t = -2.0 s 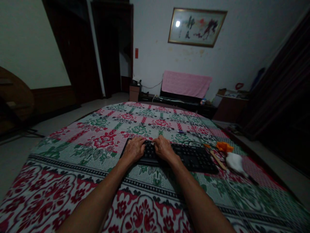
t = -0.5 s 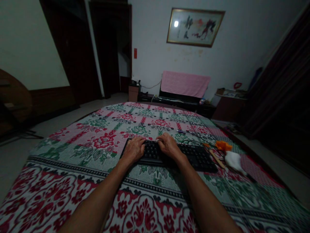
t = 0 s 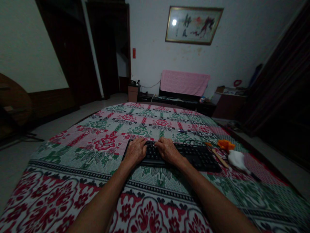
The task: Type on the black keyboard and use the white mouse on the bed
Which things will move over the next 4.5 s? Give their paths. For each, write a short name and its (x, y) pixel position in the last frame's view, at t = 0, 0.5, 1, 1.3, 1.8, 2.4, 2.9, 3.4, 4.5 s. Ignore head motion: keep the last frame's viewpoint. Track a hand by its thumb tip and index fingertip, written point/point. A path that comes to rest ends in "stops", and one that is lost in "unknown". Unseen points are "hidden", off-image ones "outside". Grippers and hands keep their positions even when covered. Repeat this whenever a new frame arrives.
small white wipe: (155, 145) (162, 144) (163, 142) (162, 141) (167, 142) (166, 142) (167, 142) (168, 143) (170, 144)
right hand: (158, 146)/(155, 146) (163, 145)/(160, 145) (166, 144)/(162, 142) (164, 142)/(161, 141) (169, 141)/(166, 141) (169, 144)/(164, 143) (170, 141)/(167, 141) (170, 142)/(167, 143) (173, 145)/(169, 146)

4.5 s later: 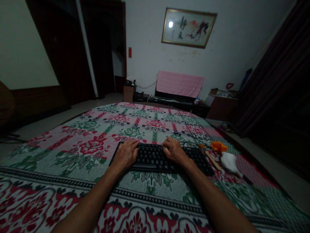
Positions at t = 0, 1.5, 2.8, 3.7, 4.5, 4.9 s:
small white wipe: (163, 146) (161, 146) (155, 147) (153, 150) (157, 152) (156, 153)
right hand: (166, 147)/(162, 148) (164, 147)/(160, 147) (160, 149)/(155, 148) (157, 152)/(153, 152) (160, 153)/(157, 154) (159, 154)/(157, 156)

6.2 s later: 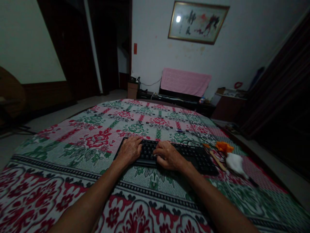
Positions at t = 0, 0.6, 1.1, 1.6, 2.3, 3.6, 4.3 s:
small white wipe: (155, 155) (156, 158) (156, 159) (154, 159) (163, 157) (202, 151) (200, 151)
left hand: (140, 145)/(143, 141) (141, 144)/(142, 141) (140, 145)/(142, 141) (140, 144)/(143, 142) (140, 145)/(142, 143) (125, 145)/(126, 141) (120, 142)/(123, 138)
right hand: (159, 156)/(154, 156) (159, 159)/(155, 160) (159, 159)/(156, 161) (158, 159)/(153, 161) (165, 156)/(162, 159) (204, 152)/(199, 149) (202, 152)/(196, 149)

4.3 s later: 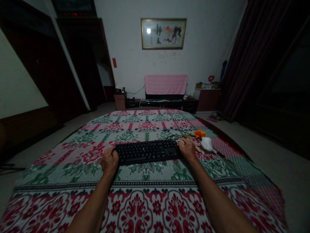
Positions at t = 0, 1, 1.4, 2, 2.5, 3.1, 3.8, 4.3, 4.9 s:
small white wipe: (180, 142) (178, 143) (161, 140) (148, 142) (153, 137) (157, 139) (149, 142) (151, 143) (155, 140)
left hand: (114, 151)/(115, 148) (136, 150)/(136, 147) stops
right hand: (181, 142)/(177, 141) (179, 143)/(176, 142) (161, 141)/(158, 139) (150, 143)/(148, 142) (154, 137)/(151, 137) (158, 139)/(155, 138) (154, 143)/(149, 143) (155, 143)/(151, 143) (158, 140)/(153, 139)

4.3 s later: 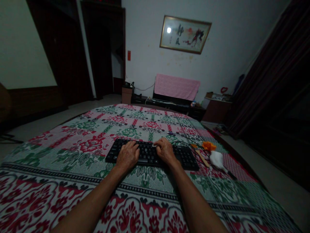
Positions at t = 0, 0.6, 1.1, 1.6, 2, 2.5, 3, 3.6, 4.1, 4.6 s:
small white wipe: (155, 145) (159, 143) (162, 143) (161, 146) (160, 146) (158, 147) (157, 147) (153, 150) stops
right hand: (159, 147)/(154, 145) (163, 144)/(158, 142) (165, 145)/(160, 143) (166, 147)/(161, 146) (164, 147)/(159, 146) (163, 148)/(157, 147) (163, 148)/(157, 148) (159, 151)/(153, 150) (159, 151)/(155, 152) (158, 153)/(154, 154)

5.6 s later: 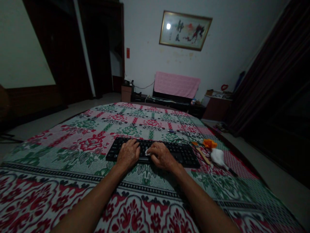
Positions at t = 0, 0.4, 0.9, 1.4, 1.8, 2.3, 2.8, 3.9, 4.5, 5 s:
small white wipe: (148, 152) (151, 156) (151, 157) (154, 158) (174, 139) (183, 142) (180, 141) (151, 141) (156, 143) (152, 141)
right hand: (153, 155)/(148, 154) (155, 155)/(151, 157) (155, 156)/(152, 159) (157, 155)/(155, 159) (176, 140)/(171, 138) (183, 141)/(180, 141) (181, 141)/(177, 141) (155, 143)/(151, 141) (160, 144)/(156, 144) (155, 144)/(150, 142)

